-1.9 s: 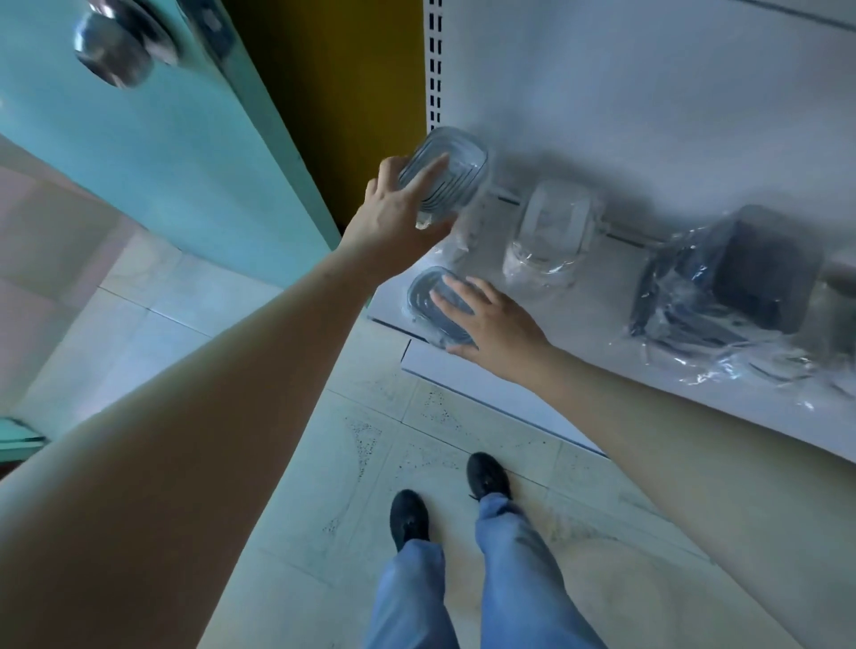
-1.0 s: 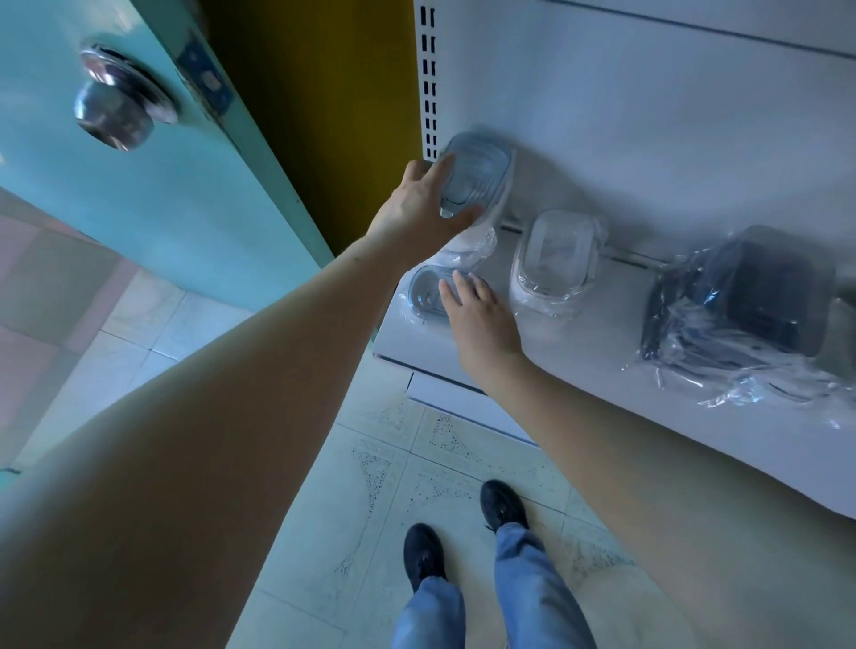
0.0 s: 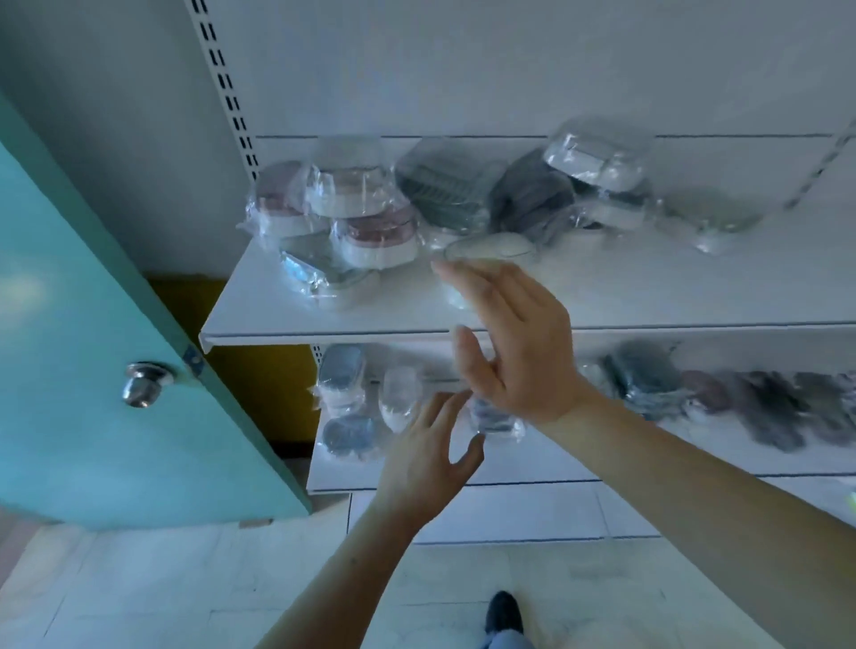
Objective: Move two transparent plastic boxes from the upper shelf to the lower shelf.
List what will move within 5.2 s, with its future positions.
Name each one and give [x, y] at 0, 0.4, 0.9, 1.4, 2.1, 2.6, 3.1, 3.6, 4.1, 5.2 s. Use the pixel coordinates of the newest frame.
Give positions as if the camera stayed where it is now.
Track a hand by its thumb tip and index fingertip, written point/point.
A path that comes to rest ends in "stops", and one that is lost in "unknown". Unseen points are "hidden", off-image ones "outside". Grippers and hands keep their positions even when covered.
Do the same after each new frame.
clear white soap box: [597, 153] [597, 153] [597, 153] [646, 169] [660, 190] [663, 317] [626, 463] [597, 420] [599, 371] [502, 404]
clear greenish soap box: [709, 217] [709, 217] [679, 222] [677, 213] [711, 194] [759, 261] [729, 443] [669, 443] [664, 442] [550, 372]
left hand: [482, 433]/[472, 390] [678, 317]/[678, 265] [677, 184]/[622, 137] [687, 199]/[657, 170] [686, 226]/[676, 168] [678, 377]/[676, 300] [642, 505]/[600, 439] [611, 439]/[572, 404] [612, 387]/[583, 361] [510, 429]/[476, 405]
right hand: [462, 307]/[446, 261] [838, 146]/[826, 117] [694, 238]/[715, 195] [697, 240]/[729, 187] [723, 219]/[749, 168] [752, 304]/[814, 238] [719, 473]/[761, 427] [662, 459]/[686, 426] [656, 453]/[676, 426] [541, 384]/[553, 361]

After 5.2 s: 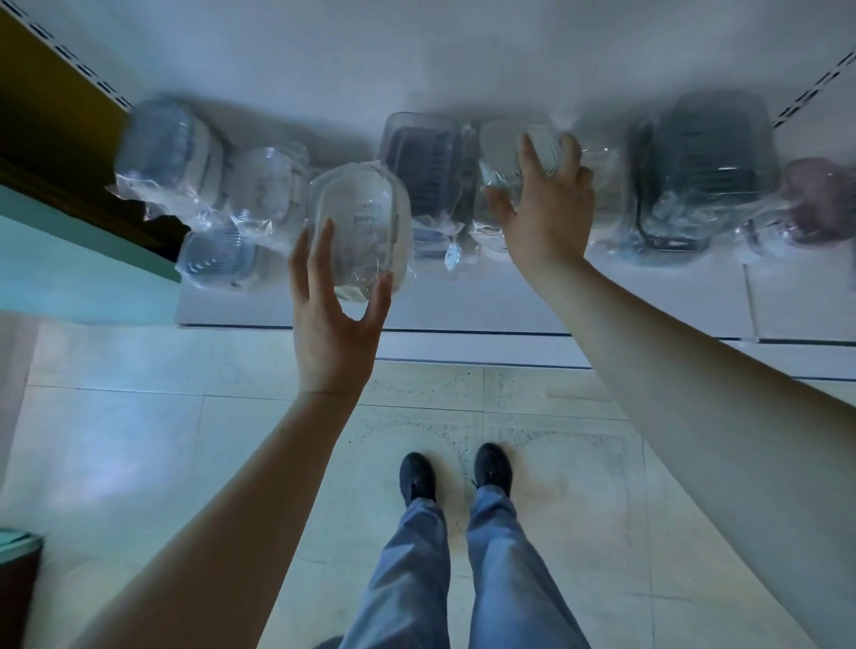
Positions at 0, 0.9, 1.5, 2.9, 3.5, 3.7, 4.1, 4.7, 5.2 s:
clear white soap box: [358, 227] [239, 166] [247, 176] stops
clear greenish soap box: [516, 161] [511, 178] stops
clear greenish soap box: hidden hidden hidden outside outside outside hidden [535, 348] [612, 312]
left hand: [384, 273]/[327, 225] [260, 191]/[210, 151] [263, 298]/[226, 252] unknown
right hand: [493, 185]/[527, 137] [439, 215]/[448, 182] [332, 223]/[340, 170] unknown

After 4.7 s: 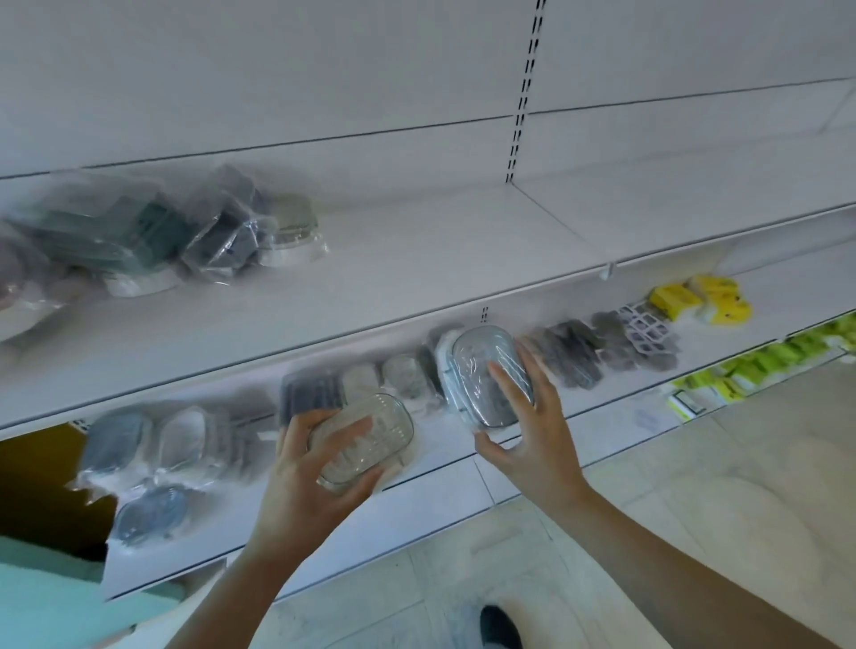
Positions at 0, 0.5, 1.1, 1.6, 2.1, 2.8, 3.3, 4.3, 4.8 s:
clear greenish soap box: [361, 439] [413, 424] [408, 434] [307, 502] [134, 621] outside [173, 546] [502, 401] [440, 417]
blue-lidded clear soap box: [486, 376] [519, 388] [482, 403] [369, 429] [200, 516] [118, 520] [130, 514] stops
left hand: [382, 473]/[368, 423] [430, 445]/[406, 404] [425, 444]/[371, 430] [332, 508]/[281, 512] [161, 613]/[94, 646] outside [199, 559]/[144, 551] [518, 415]/[478, 397] [460, 425]/[421, 422]
right hand: [475, 430]/[494, 360] [515, 430]/[524, 373] [485, 436]/[488, 388] [373, 463]/[376, 415] [202, 548]/[210, 485] [144, 531]/[127, 501] [188, 432]/[196, 392] [564, 359]/[571, 335] [502, 385]/[500, 361]

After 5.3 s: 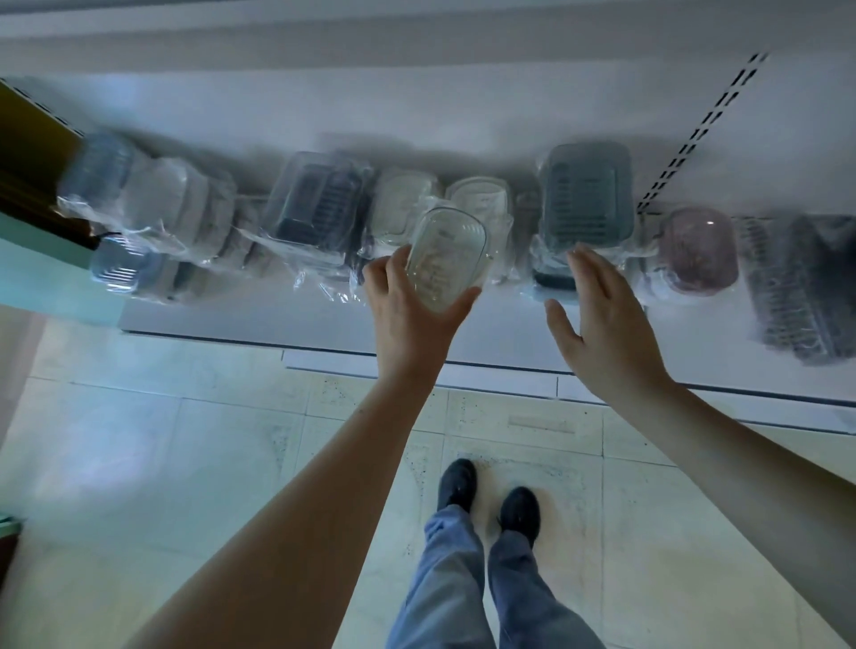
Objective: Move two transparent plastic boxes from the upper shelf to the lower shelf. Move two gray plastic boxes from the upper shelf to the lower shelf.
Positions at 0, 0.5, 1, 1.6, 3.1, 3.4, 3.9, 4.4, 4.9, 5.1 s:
clear greenish soap box: [447, 256] [462, 184] [465, 213] stops
gray-green rectangular box: hidden hidden hidden hidden hidden hidden hidden outside [32, 374] [69, 330]
dark gray rectangular box: hidden hidden hidden hidden outside hidden hidden outside [261, 232] [287, 184]
left hand: [479, 293]/[410, 250] [490, 200]/[442, 172] [479, 312]/[443, 272] [262, 433]/[247, 327] outside unknown
right hand: [551, 302]/[574, 256] [562, 265]/[583, 228] [554, 255]/[574, 215] unknown

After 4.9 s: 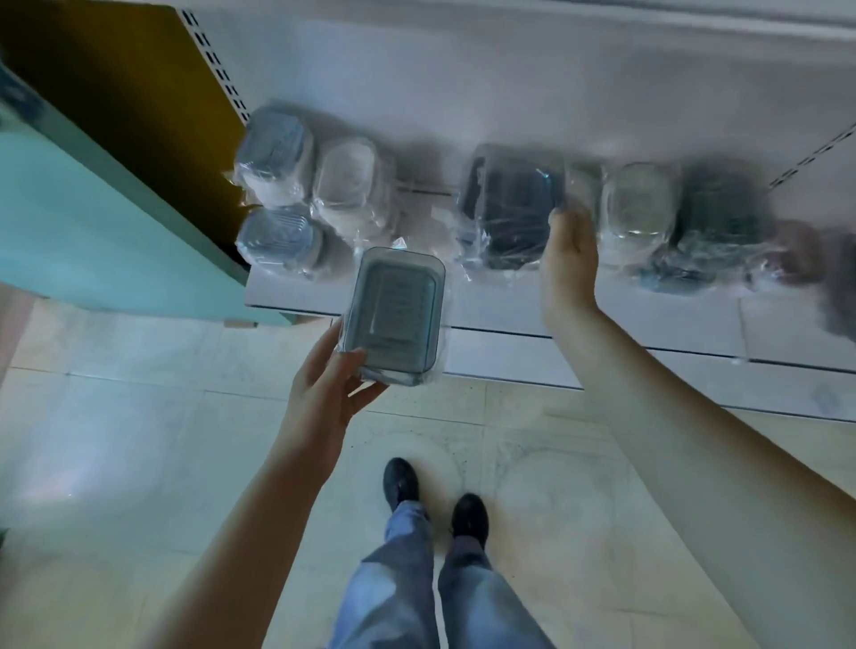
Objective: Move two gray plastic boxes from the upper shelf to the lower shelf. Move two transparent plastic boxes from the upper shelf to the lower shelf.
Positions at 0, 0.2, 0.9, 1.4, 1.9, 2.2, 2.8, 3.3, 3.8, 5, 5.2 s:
gray-green rectangular box: [395, 314] [395, 280] [700, 203] [787, 206] [791, 181] [770, 196] stops
dark gray rectangular box: [515, 207] [508, 169] [511, 179] stops
clear white soap box: outside outside outside outside outside outside outside outside outside [700, 29] [589, 195]
left hand: [364, 355]/[368, 316] [366, 325]/[371, 285] [637, 242]/[638, 209] [763, 226]/[737, 216] [779, 201]/[745, 219] [784, 209]/[752, 194] outside outside outside outside [748, 278]/[600, 141]
right hand: [556, 222]/[543, 214] [535, 186]/[524, 188] outside/[823, 188] outside outside/[846, 220] outside unknown

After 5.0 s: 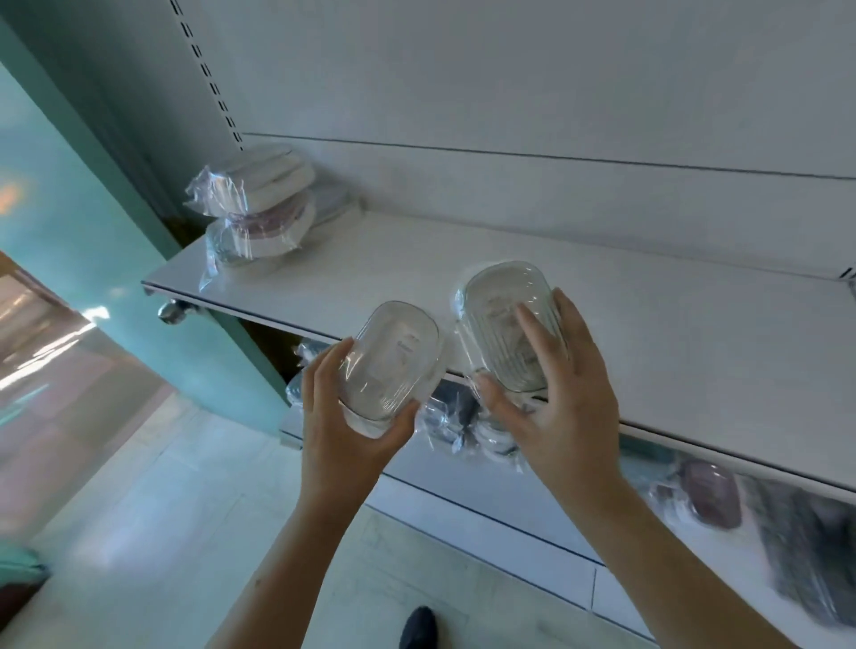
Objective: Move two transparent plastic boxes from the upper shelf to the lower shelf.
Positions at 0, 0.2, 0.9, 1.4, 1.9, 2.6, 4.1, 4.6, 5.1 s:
clear white soap box: [391, 364] [354, 415] [361, 466] [382, 446] [374, 439] [311, 428] [329, 401] [357, 426] [341, 428]
clear greenish soap box: [510, 328] [469, 388] [482, 450] [497, 398] stops
left hand: [423, 407]/[355, 343] [380, 461]/[321, 399] [369, 497]/[340, 449] [389, 473]/[360, 435] [381, 471]/[348, 426] [323, 463]/[286, 418] [330, 419]/[316, 392] [345, 442]/[356, 424] [327, 443]/[334, 411]
right hand: [484, 372]/[527, 307] [446, 430]/[484, 363] [460, 461]/[497, 439] [478, 395]/[505, 384] [453, 394]/[474, 379] [357, 393]/[373, 366] [373, 370]/[389, 370] [378, 415]/[390, 408] [316, 396]/[336, 377]

